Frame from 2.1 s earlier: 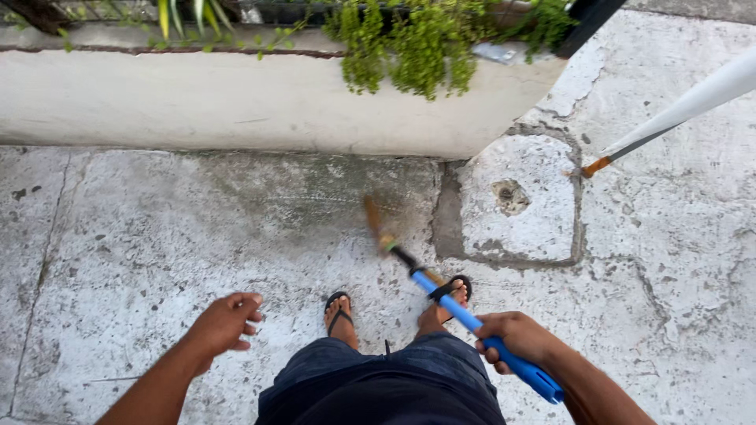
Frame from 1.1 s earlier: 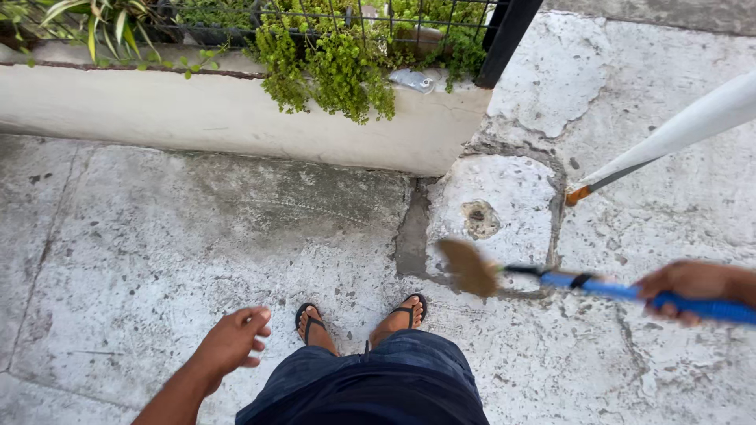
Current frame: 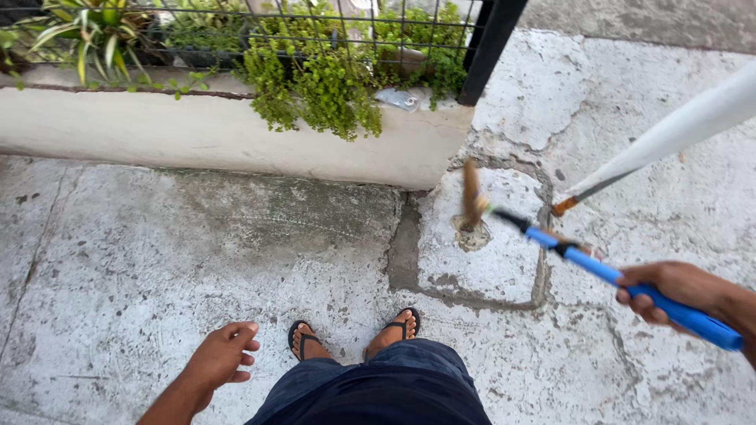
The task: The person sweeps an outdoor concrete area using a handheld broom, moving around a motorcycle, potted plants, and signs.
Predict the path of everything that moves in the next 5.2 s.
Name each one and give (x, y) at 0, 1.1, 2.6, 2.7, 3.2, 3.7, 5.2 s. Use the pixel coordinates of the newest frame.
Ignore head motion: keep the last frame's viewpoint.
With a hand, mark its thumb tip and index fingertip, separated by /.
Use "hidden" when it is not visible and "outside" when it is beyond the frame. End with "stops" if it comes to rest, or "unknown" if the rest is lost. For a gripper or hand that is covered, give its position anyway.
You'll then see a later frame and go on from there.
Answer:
broom with blue handle and straw bristles: (569, 251) (598, 250) (710, 400) outside outside outside outside
left hand: (254, 326)/(255, 330) (277, 311)/(275, 316) (536, 176)/(517, 182) (563, 181)/(541, 186) (622, 221)/(596, 219) (739, 263)/(703, 256) outside
right hand: (620, 278)/(627, 297) (611, 298)/(612, 302) (669, 414)/(673, 408) outside outside outside outside

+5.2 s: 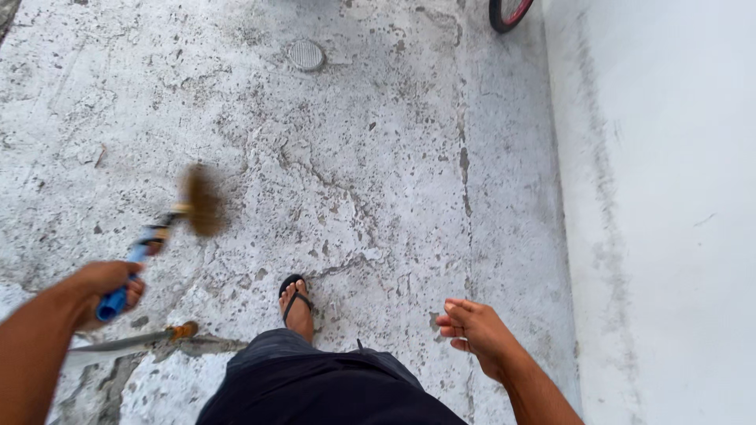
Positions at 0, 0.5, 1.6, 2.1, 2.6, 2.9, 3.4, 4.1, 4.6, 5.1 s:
broom with blue handle and straw bristles: (150, 241) (352, 201) (463, 116) (276, 39) (411, 6) (391, 3) outside outside outside outside
left hand: (139, 266)/(145, 274) (326, 227)/(318, 235) (449, 129)/(444, 136) (266, 52)/(268, 63) (399, 22)/(400, 31) (379, 10)/(378, 18) outside outside outside outside
right hand: (449, 305)/(443, 304) (476, 307)/(473, 308) (521, 173)/(517, 182) (501, 94)/(501, 109) (487, 72)/(487, 88) (508, 37)/(505, 54) (520, 6)/(516, 22) outside outside outside

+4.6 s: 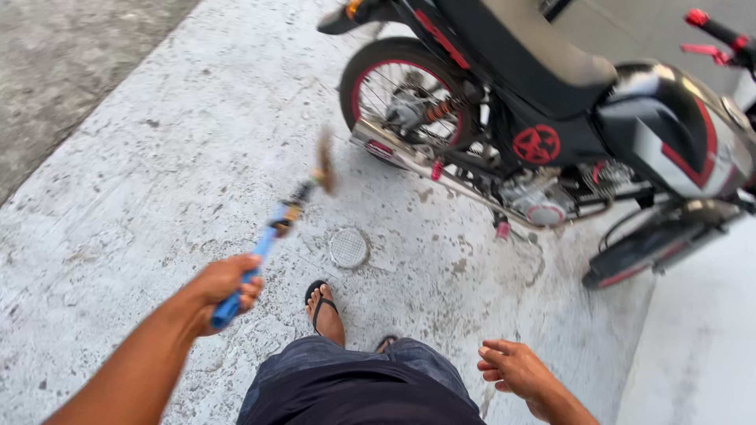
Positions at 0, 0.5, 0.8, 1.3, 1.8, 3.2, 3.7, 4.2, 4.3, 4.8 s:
broom with blue handle and straw bristles: (278, 224) (127, 176) (272, 124) (172, 59) (195, 38) outside outside outside outside outside
left hand: (254, 261)/(258, 263) (156, 201)/(155, 208) (250, 146)/(255, 159) (203, 92)/(208, 97) (168, 48)/(175, 55) outside outside outside outside outside
right hand: (484, 348)/(483, 346) (493, 276)/(490, 279) (465, 204)/(463, 209) (464, 104)/(464, 110) outside outside outside outside outside outside

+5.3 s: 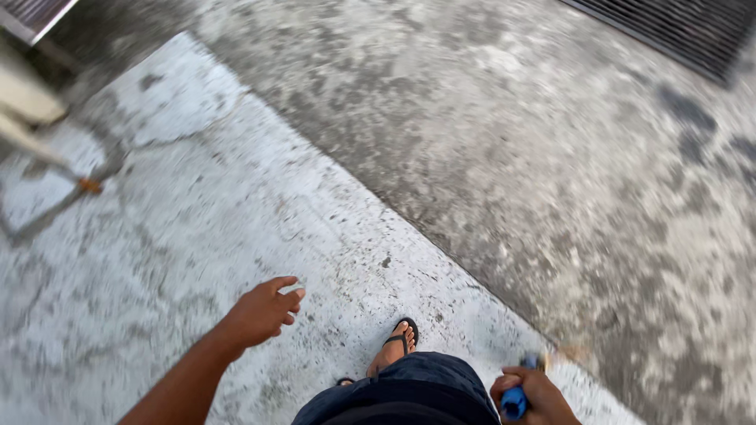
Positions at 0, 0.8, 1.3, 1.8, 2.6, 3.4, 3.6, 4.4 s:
broom with blue handle and straw bristles: (529, 369) (298, 350) (302, 371) (405, 160) (212, 309) (126, 223) (84, 272) (206, 74)
left hand: (302, 292)/(294, 283) outside outside (262, 397)/(259, 399) (189, 397)/(198, 397) (99, 345)/(114, 349) (80, 334)/(97, 340) (81, 210)/(95, 225)
right hand: (509, 367)/(514, 372) outside/(339, 415) (331, 359)/(341, 367) (422, 191)/(428, 197) (237, 292)/(245, 301) (158, 245)/(166, 236) (116, 264)/(124, 271) (225, 73)/(236, 86)

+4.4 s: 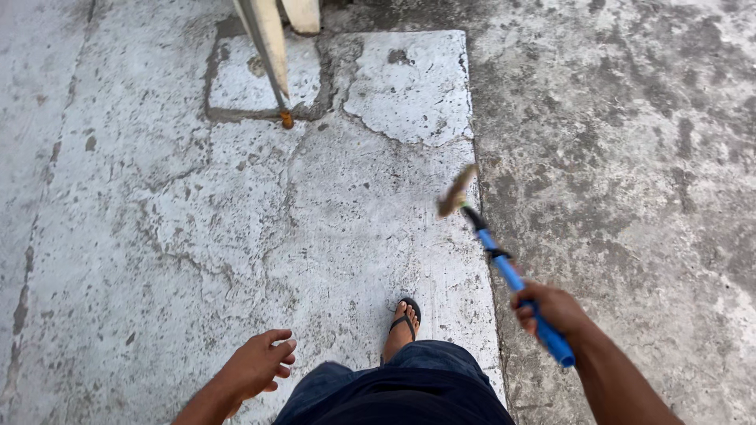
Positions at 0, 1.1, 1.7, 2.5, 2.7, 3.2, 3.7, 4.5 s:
broom with blue handle and straw bristles: (499, 256) (483, 136) (332, 126) (350, 58) (456, 56) (494, 43) outside outside
left hand: (293, 342)/(289, 337) (237, 215)/(239, 222) (210, 179)/(215, 189) (279, 97)/(278, 111) (302, 71)/(299, 87) (340, 48)/(334, 64) (332, 51)/(325, 68) (296, 25)/(295, 42)
right hand: (523, 289)/(517, 296) (480, 153)/(482, 160) (358, 136)/(359, 145) (369, 70)/(369, 78) (485, 62)/(478, 73) (514, 61)/(510, 70) (506, 8)/(503, 20) outside

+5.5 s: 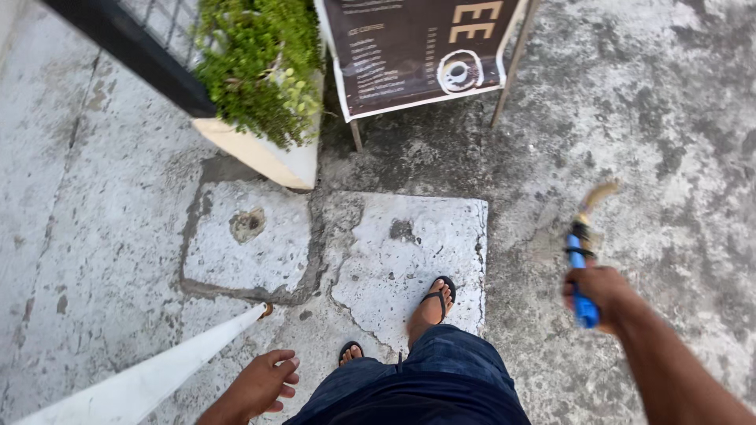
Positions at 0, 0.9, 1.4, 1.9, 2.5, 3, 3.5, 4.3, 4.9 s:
broom with blue handle and straw bristles: (579, 251) (619, 244) (569, 300) (620, 227) (691, 248) (637, 94) outside outside outside
left hand: (295, 362)/(293, 357) (337, 283)/(330, 281) (392, 215)/(384, 213) (381, 198)/(375, 203) (420, 94)/(412, 101) (489, 69)/(476, 77) (598, 61)/(578, 70) (705, 58)/(683, 64) outside/(732, 46)
right hand: (571, 274)/(567, 282) (607, 282)/(603, 289) (604, 338)/(595, 347) (605, 262)/(604, 257) (675, 262)/(669, 266) (644, 121)/(637, 124) outside outside outside

